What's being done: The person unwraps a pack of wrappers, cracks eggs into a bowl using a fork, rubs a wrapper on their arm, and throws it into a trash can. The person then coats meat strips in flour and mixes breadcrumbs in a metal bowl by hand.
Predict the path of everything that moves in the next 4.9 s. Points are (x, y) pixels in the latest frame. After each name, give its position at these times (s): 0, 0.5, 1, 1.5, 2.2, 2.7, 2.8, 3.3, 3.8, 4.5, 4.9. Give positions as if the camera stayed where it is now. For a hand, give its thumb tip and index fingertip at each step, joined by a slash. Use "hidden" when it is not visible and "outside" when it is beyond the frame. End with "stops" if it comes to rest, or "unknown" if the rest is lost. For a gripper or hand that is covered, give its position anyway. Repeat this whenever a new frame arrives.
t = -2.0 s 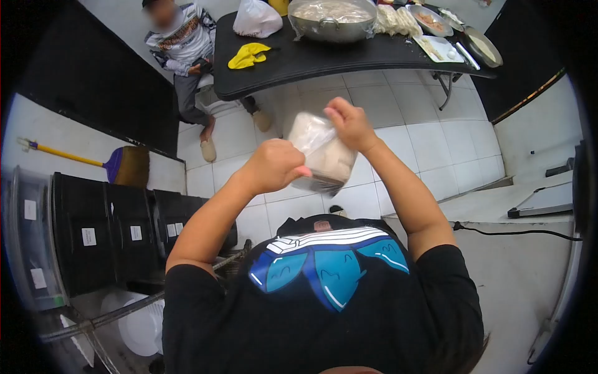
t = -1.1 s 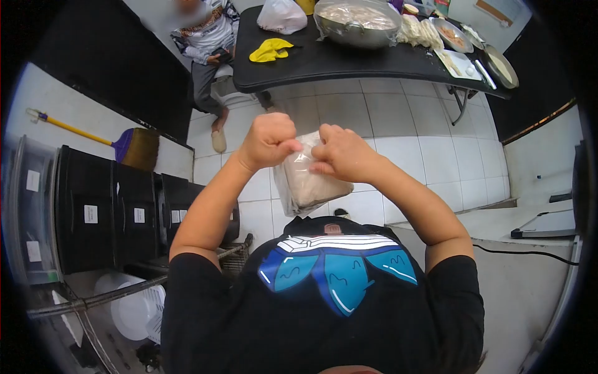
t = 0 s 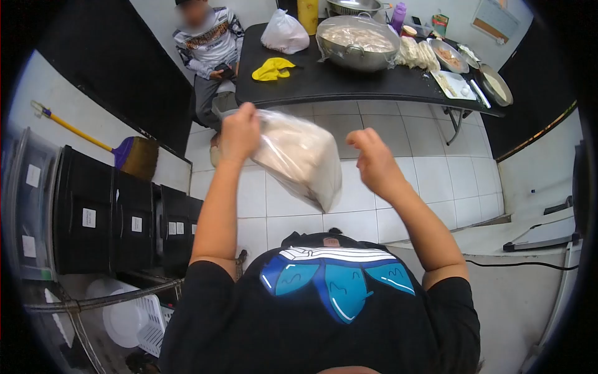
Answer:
plastic-wrapped pack of brown paper sheets: (297, 157) (288, 151) (302, 199) (300, 172) (298, 159) (311, 156) (318, 152) (391, 103) (452, 107) (486, 107) (497, 80)
single brown paper sheet: hidden hidden hidden hidden (307, 145) (331, 151) (337, 151) (383, 103) (438, 101) (481, 71) (457, 31)
left hand: (257, 114)/(251, 115) (277, 128)/(271, 129) (278, 162)/(277, 151) (269, 145)/(267, 145) (292, 127)/(290, 132) (304, 123)/(303, 127) (314, 121)/(313, 125) (369, 76)/(364, 79) (445, 95)/(453, 93) (483, 64)/(483, 62) (457, 23)/(457, 23)
right hand: (364, 154)/(352, 143) (296, 165)/(293, 155) (291, 183)/(288, 178) (316, 198)/(322, 196) (317, 157)/(317, 155) (355, 139)/(349, 129) (379, 131)/(379, 116) (410, 95)/(408, 101) (459, 94)/(457, 97) (494, 100)/(492, 102) (522, 82)/(521, 83)

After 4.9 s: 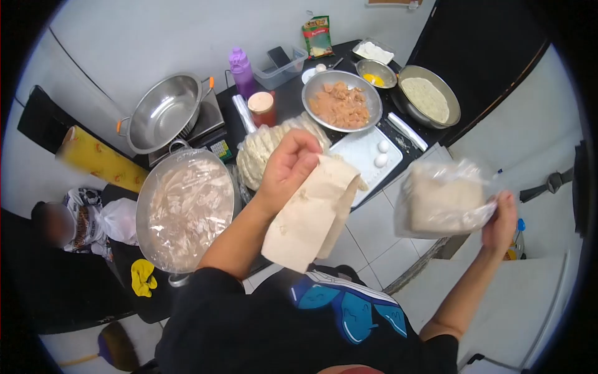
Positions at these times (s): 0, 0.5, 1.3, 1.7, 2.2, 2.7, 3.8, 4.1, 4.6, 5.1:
plastic-wrapped pack of brown paper sheets: (443, 198) (402, 25) (340, 19) (327, 23) (325, 26) (349, 17) (272, 31) (276, 38) stops
single brown paper sheet: (313, 213) (275, 160) (282, 93) (282, 91) (290, 88) (279, 73) (262, 55) (281, 63) (293, 71) (309, 75)
black smartphone: (278, 57) (278, 57) (278, 57) (278, 57) (278, 57) (278, 57) (252, 28) (276, 38) (293, 49) hidden
left hand: (316, 157)/(316, 149) (263, 133)/(263, 131) (280, 72)/(275, 70) (275, 71)/(272, 71) (286, 67)/(280, 66) (272, 59)/(266, 61) (245, 34)/(240, 35) (269, 44)/(266, 40) (287, 52)/(280, 51) (303, 60)/(297, 66)
right hand: (504, 192)/(499, 196) outside outside outside outside outside outside (297, 9)/(294, 10) (308, 14)/(305, 17) (335, 46)/(332, 48)

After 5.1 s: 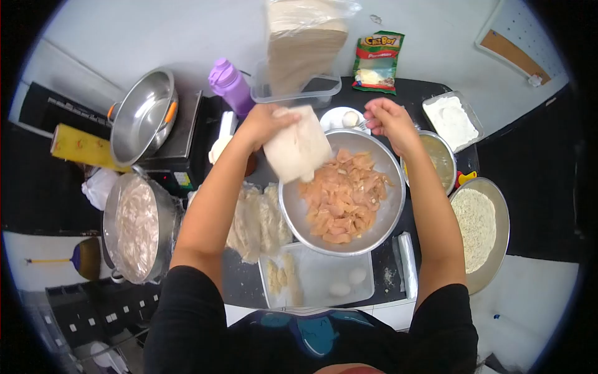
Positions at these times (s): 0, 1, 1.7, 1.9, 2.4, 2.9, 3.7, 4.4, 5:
single brown paper sheet: (298, 145) outside outside (85, 370) (84, 369) outside outside outside outside
left hand: (297, 119)/(291, 120) outside outside outside outside unknown
right hand: (373, 106)/(368, 107) (157, 320)/(158, 315) (91, 308)/(94, 309) (83, 301)/(85, 301) (85, 316)/(87, 317) (93, 346)/(95, 346) outside outside outside

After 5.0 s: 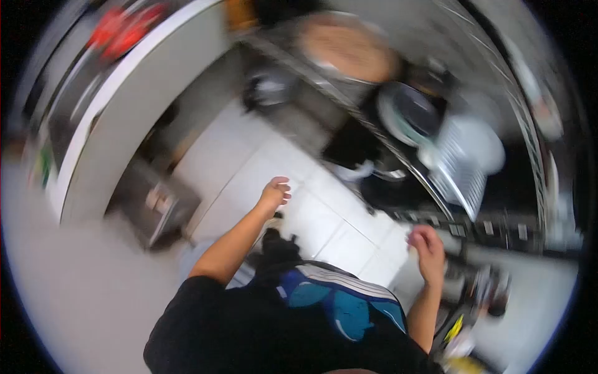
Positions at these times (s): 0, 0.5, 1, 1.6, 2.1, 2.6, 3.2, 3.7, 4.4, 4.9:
left hand: (285, 183)/(288, 181) outside outside outside outside outside outside outside outside outside
right hand: (415, 236)/(413, 233) outside/(416, 373) outside outside outside outside outside outside outside outside

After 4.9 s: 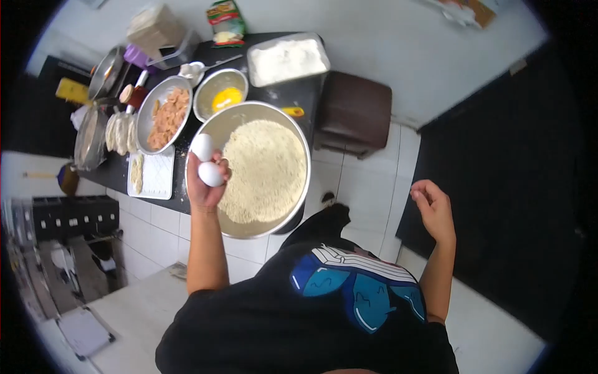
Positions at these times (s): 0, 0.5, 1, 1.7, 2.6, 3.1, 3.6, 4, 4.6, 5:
white egg: (203, 147) (190, 163) (189, 156) (182, 93) (194, 79) (194, 73) (196, 75) (195, 77) (196, 79) (194, 73)
white egg: (211, 174) (212, 189) (217, 175) (205, 120) hidden hidden hidden hidden hidden hidden
metal fork: (221, 63) (221, 63) (212, 66) (200, 56) (202, 77) (183, 80) (187, 80) (188, 85) stops
left hand: (188, 153)/(208, 141) (178, 175)/(194, 153) (183, 162)/(187, 152) (182, 97)/(188, 96) (202, 80)/(193, 86) (205, 76)/(193, 80) (207, 76)/(197, 78) (201, 81)/(197, 87) (204, 85)/(197, 90) (203, 86)/(194, 84)
right hand: (416, 191)/(416, 189) (290, 65)/(289, 64) (226, 56)/(225, 54) (217, 43)/(216, 44) (220, 57)/(216, 57) (200, 72)/(202, 74) (203, 75)/(205, 76) (202, 80)/(204, 78) (206, 81)/(205, 78) (206, 71)/(195, 70)

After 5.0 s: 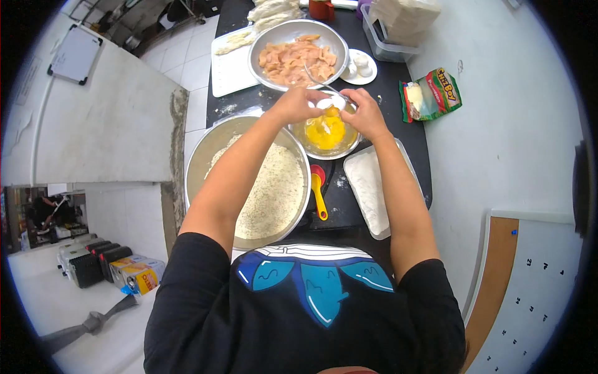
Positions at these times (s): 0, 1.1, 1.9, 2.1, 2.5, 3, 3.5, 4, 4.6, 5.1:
white egg: (331, 103) (335, 101) (366, 74) stops
white egg: hidden (313, 106) (316, 114) (313, 109) (317, 110) (323, 110) (330, 113) (332, 108) (332, 105) (335, 99)
metal fork: (323, 85) (337, 78) (372, 76) (377, 70) (379, 77) (366, 118) (344, 90) (335, 88) (332, 92) (330, 80)
left hand: (322, 115)/(325, 99) (332, 111)/(319, 101) (310, 99)/(318, 101) (305, 97)/(316, 101) (315, 111)/(320, 102) (326, 115)/(327, 103) (332, 121)/(333, 104) (334, 117)/(327, 100) (322, 114)/(326, 95) (313, 104)/(325, 92)
right hand: (343, 110)/(344, 94) (340, 108)/(343, 99) (358, 80)/(369, 79) (369, 76)/(379, 77) (380, 93)/(379, 93) (370, 133)/(368, 125) (344, 114)/(348, 111) (336, 115)/(341, 110) (341, 114)/(344, 100) (348, 105)/(352, 91)

